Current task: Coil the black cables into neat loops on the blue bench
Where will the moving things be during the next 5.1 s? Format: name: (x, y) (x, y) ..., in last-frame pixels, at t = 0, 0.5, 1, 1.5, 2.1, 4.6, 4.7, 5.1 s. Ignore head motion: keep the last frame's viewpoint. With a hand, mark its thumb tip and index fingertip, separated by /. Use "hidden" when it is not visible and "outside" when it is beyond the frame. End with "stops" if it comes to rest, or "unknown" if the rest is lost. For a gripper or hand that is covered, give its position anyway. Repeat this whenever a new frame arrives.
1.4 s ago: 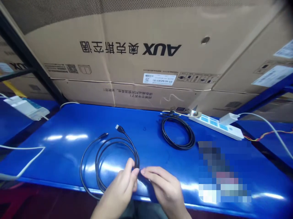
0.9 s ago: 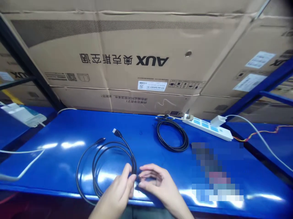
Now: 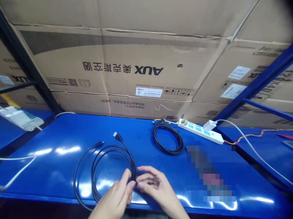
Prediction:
black HDMI cable: (108, 174) (109, 175) (109, 179) (107, 193) (117, 178) (127, 165) stops
left hand: (130, 183)/(134, 175) (131, 179)/(134, 172) outside/(100, 180) outside (123, 209)/(113, 207) (148, 166)/(150, 153) (148, 167)/(150, 153) (147, 163)/(151, 156)
right hand: (137, 184)/(136, 169) (139, 178)/(138, 172) (131, 180)/(127, 173) outside (162, 164)/(157, 159) (149, 159)/(146, 163) stops

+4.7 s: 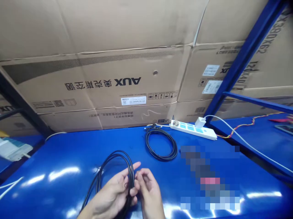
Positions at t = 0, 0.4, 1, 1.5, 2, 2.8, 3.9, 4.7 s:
left hand: (133, 182)/(139, 165) (134, 178)/(141, 169) (134, 187)/(142, 170) (140, 180)/(140, 173) (138, 179)/(132, 187) (136, 182)/(130, 187) (142, 186)/(136, 193) (139, 191)/(134, 191)
right hand: (137, 172)/(136, 177) (137, 173)/(135, 177) (140, 171)/(136, 173) (137, 174)/(136, 179) (146, 171)/(144, 173) (138, 185)/(131, 186) (140, 192)/(144, 201) (135, 188)/(139, 199)

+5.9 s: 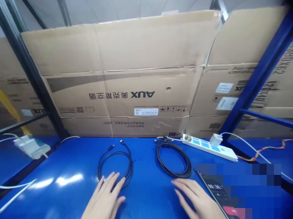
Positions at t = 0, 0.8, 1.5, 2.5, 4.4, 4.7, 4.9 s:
black HDMI cable: (115, 168) (115, 170) (116, 171) (115, 166) (112, 159) stops
black HDMI cable: (174, 159) (174, 159) (174, 159) (174, 159) (139, 210) (141, 212) (141, 212)
left hand: (115, 193)/(122, 177) (107, 192)/(104, 179) (108, 160)/(104, 156) (109, 180)/(111, 184) unknown
right hand: (176, 192)/(169, 182) (124, 181)/(127, 179) (125, 154)/(128, 150) (123, 179)/(124, 175) (163, 193)/(158, 196) (164, 193)/(160, 195) (163, 195)/(159, 192)

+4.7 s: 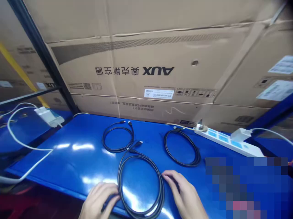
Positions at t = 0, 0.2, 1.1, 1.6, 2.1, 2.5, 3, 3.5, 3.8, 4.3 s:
black HDMI cable: (141, 184) (141, 184) (112, 173) (115, 175) (116, 184) (117, 192) (117, 192) (121, 192) (122, 190) (120, 189)
black twist tie: hidden hidden hidden hidden hidden hidden (147, 197) (157, 183) (153, 181) (152, 188)
left hand: (118, 196)/(120, 194) (114, 196)/(118, 189) (128, 190)/(125, 171) (95, 177)/(89, 183) unknown
right hand: (166, 175)/(161, 175) (165, 176)/(160, 172) (163, 177)/(160, 172) (153, 186)/(147, 179) (152, 202)/(146, 188) (154, 201)/(148, 180) (147, 200)/(144, 200) (161, 185)/(158, 174) (160, 188)/(156, 179) (156, 186)/(155, 189)

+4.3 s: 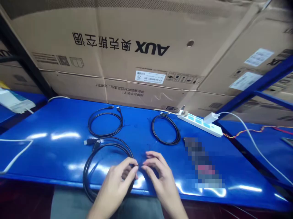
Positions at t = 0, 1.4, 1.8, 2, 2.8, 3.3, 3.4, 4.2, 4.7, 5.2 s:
black HDMI cable: (109, 170) (109, 174) (111, 174) (110, 174) (108, 174) (108, 175) (108, 174) (105, 175) (108, 176) (111, 176)
black twist tie: (140, 165) hidden (136, 168) (136, 169) (136, 167) (137, 172) (135, 172) (135, 170) hidden hidden
left hand: (139, 167)/(141, 170) (138, 175)/(137, 182) (138, 175)/(138, 166) (138, 175)/(137, 168) (133, 169)/(136, 177) (133, 169)/(136, 180) (132, 168)/(135, 179) (129, 162)/(130, 167) (135, 164)/(134, 161) (136, 173)/(132, 159)
right hand: (144, 163)/(143, 166) (145, 174)/(134, 173) (139, 172)/(134, 159) (138, 169)/(135, 159) (141, 173)/(136, 167) (138, 175)/(134, 172) (137, 173)/(135, 170) (138, 172)/(138, 176) (148, 173)/(142, 177) (151, 160)/(151, 165)

